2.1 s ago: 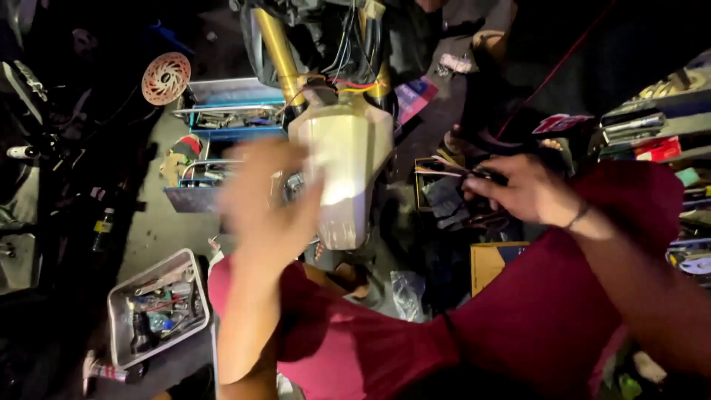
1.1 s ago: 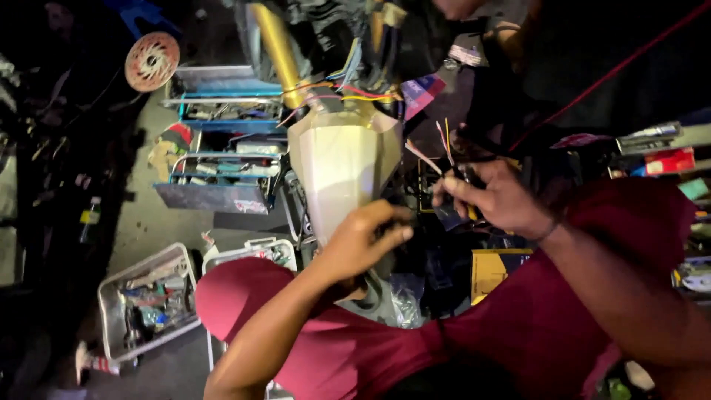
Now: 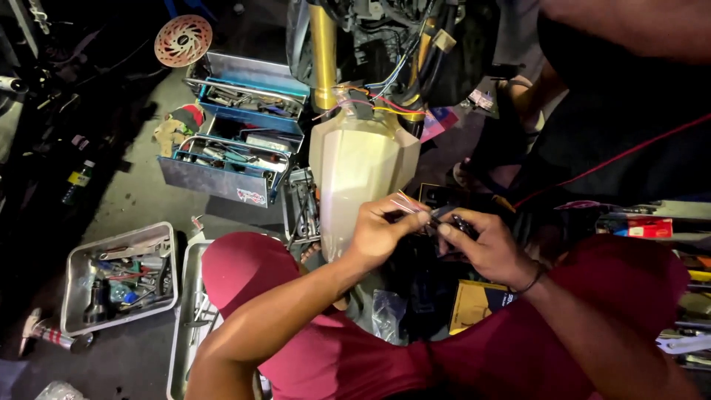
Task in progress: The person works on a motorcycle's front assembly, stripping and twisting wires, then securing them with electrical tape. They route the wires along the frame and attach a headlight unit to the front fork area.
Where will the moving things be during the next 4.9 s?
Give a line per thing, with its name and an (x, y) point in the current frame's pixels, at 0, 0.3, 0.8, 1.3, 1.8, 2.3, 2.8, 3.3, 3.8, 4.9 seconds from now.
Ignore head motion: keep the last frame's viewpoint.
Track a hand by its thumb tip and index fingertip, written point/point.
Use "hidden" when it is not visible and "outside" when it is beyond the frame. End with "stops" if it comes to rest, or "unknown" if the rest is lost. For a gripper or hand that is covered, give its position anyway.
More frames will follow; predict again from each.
black cable with coloured wire ends: (435, 217) (437, 218) (444, 225) (447, 240) (465, 226) (447, 244) (453, 227) (482, 221) (552, 229) (514, 337)
left hand: (430, 215)/(425, 209) (407, 194)/(403, 189) (433, 233)/(433, 211) (437, 243)/(417, 242) (381, 200)/(373, 207) (435, 246)/(418, 244) (409, 213)/(396, 218) (404, 224)/(385, 225) (407, 315)/(400, 303) (453, 220)/(453, 223)
right hand: (434, 226)/(429, 227) (444, 223)/(437, 231) (452, 229)/(447, 233) (442, 242)/(438, 245) (474, 231)/(471, 245) (450, 247)/(445, 250) (464, 232)/(458, 237) (492, 231)/(487, 226) (548, 233)/(543, 236) (515, 337)/(519, 342)

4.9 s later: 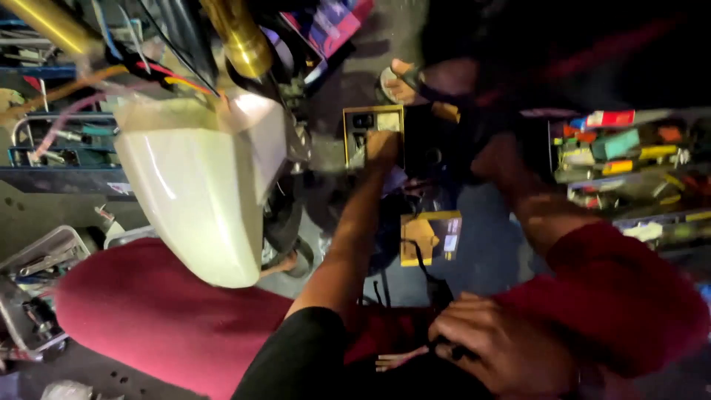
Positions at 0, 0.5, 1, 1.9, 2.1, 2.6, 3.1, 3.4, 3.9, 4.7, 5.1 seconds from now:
black cable with coloured wire ends: (431, 349) (444, 283) (454, 198) hidden hidden hidden hidden hidden hidden hidden hidden
bolt with black spacer: hidden hidden hidden (320, 291) (323, 278) (305, 292) (121, 70) outside outside outside (132, 108)
left hand: (398, 143)/(398, 146) (395, 120)/(395, 133) (388, 137)/(387, 131) (327, 297)/(324, 284) (329, 294)/(334, 274) (307, 294)/(311, 284) (163, 112)/(106, 66) (135, 17)/outside (119, 3)/outside (136, 24)/(94, 2) (164, 107)/(108, 85)
right hand: (431, 353)/(438, 350) (467, 158)/(480, 159) (441, 192)/(442, 191) (387, 144)/(398, 123) (389, 141)/(393, 127) (355, 58)/(362, 55) outside outside outside outside (253, 53)/(255, 72)

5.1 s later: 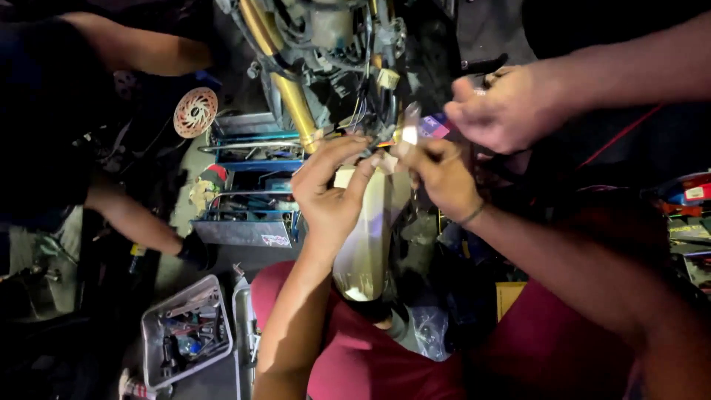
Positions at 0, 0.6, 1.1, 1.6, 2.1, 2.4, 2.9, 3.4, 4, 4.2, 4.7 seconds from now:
bolt with black spacer: (367, 151) (384, 178) (386, 171) (392, 183) (389, 182) (389, 184) (390, 187) stops
flat silver bracket with holes: (409, 133) (404, 167) (406, 158) (401, 164) (400, 169) (402, 170) stops
left hand: (377, 152)/(363, 141) (388, 185)/(380, 175) (388, 182)/(376, 173) (407, 190)/(393, 180) (403, 189)/(384, 179) (401, 192)/(384, 181) (403, 195)/(386, 185) stops
right hand: (403, 138)/(398, 150) (408, 178)/(406, 187) (408, 169)/(405, 171) (403, 177)/(407, 185) (402, 181)/(407, 193) (401, 181)/(412, 196) (403, 186)/(409, 194) (401, 186)/(405, 201) stops

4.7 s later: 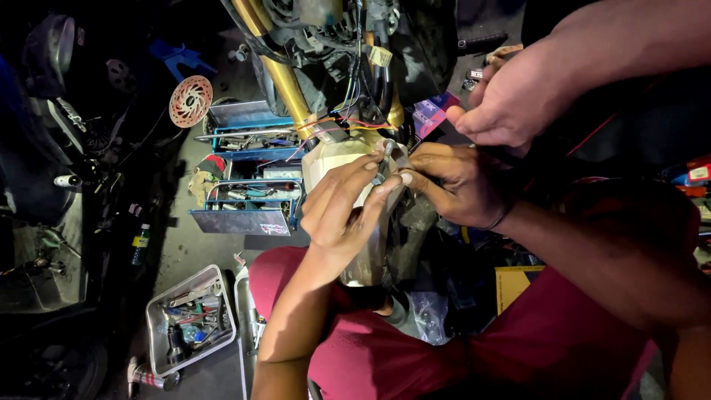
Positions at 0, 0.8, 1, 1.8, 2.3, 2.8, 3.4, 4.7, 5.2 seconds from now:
bolt with black spacer: (381, 171) (384, 172) (384, 172) (357, 177) (358, 185) (360, 184) (360, 183) hidden (364, 182)
flat silver bracket with holes: (397, 156) (399, 156) (399, 156) (400, 169) (402, 167) (402, 166) (401, 167) (402, 166) (411, 160)
left hand: (393, 177)/(377, 169) (395, 177)/(380, 170) (392, 177)/(378, 171) (395, 183)/(386, 157) (403, 176)/(396, 155) (401, 177)/(394, 155) (399, 176)/(395, 154) (377, 157)/(387, 162) (403, 169)/(400, 164)
right hand: (396, 167)/(402, 183) (399, 171)/(401, 180) (401, 170)/(401, 178) (434, 156)/(410, 145) (433, 158)/(413, 147) (426, 160)/(413, 149) (422, 161)/(414, 153) (425, 160)/(424, 182) (422, 161)/(422, 169)

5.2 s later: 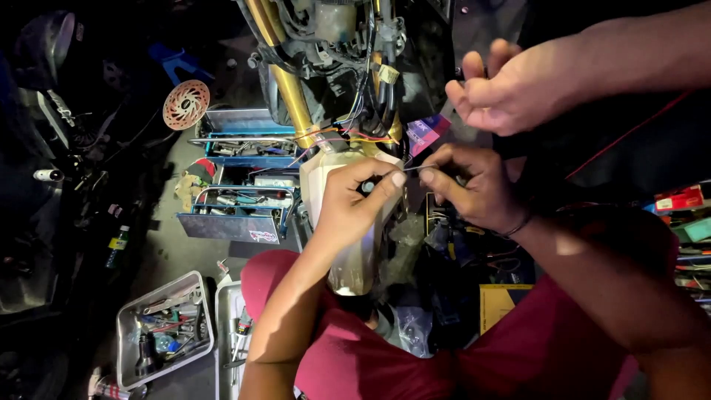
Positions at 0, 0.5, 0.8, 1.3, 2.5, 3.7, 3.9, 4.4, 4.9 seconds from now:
bolt with black spacer: (368, 187) (375, 169) (378, 160) (386, 167) hidden hidden (376, 196) (377, 195) (368, 193)
flat silver bracket with holes: (413, 169) (424, 159) (430, 156) (421, 169) (427, 170) (435, 39) (427, 36) stops
left hand: (405, 176)/(403, 172) (390, 176)/(393, 151) (387, 165)/(387, 144) (401, 173)/(393, 156) (397, 174)/(412, 163) (404, 173)/(413, 158) (400, 172)/(409, 158) (400, 170)/(411, 154) (389, 169)/(399, 152)
right hand: (423, 171)/(422, 178) (439, 154)/(436, 159) (442, 153)/(441, 156) (431, 163)/(438, 170) (427, 175)/(435, 174) (427, 43)/(428, 40) (418, 37)/(420, 33) stops

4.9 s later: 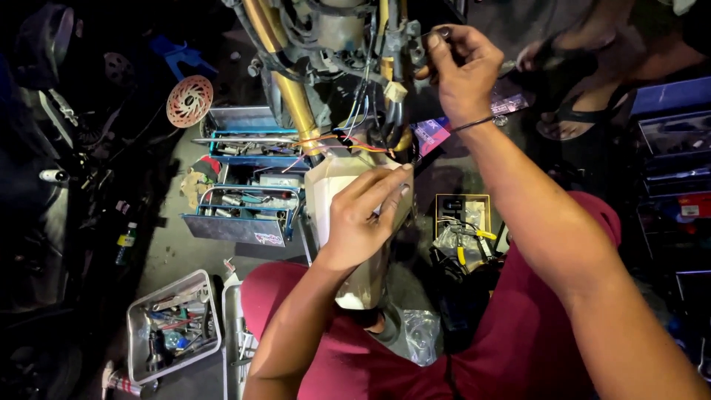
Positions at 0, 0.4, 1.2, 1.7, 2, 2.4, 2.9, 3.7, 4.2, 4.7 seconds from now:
bolt with black spacer: (375, 213) (398, 185) (427, 221) (404, 180) (411, 193) hidden hidden hidden hidden hidden
flat silver bracket with holes: (442, 34) (442, 31) (442, 104) (442, 139) (449, 183) hidden hidden hidden hidden hidden
motorcycle front fork with white fender: (355, 224) (355, 224) (381, 204) (387, 199) stops
left hand: (398, 187)/(409, 170) (392, 192)/(410, 167) (444, 222)/(444, 220) (431, 174)/(429, 161) (443, 190)/(442, 185) (452, 229)/(446, 229) (461, 224)/(461, 221) (460, 226)/(457, 223) (455, 221)/(457, 216) (456, 217)/(448, 217)
right hand: (431, 36)/(435, 34) (431, 33)/(435, 32) (465, 121)/(477, 128) (451, 131)/(462, 128) (463, 188)/(464, 169) (469, 236)/(476, 226) (468, 251)/(470, 235) (462, 236)/(465, 230) (473, 228)/(475, 227) (470, 221)/(472, 211)

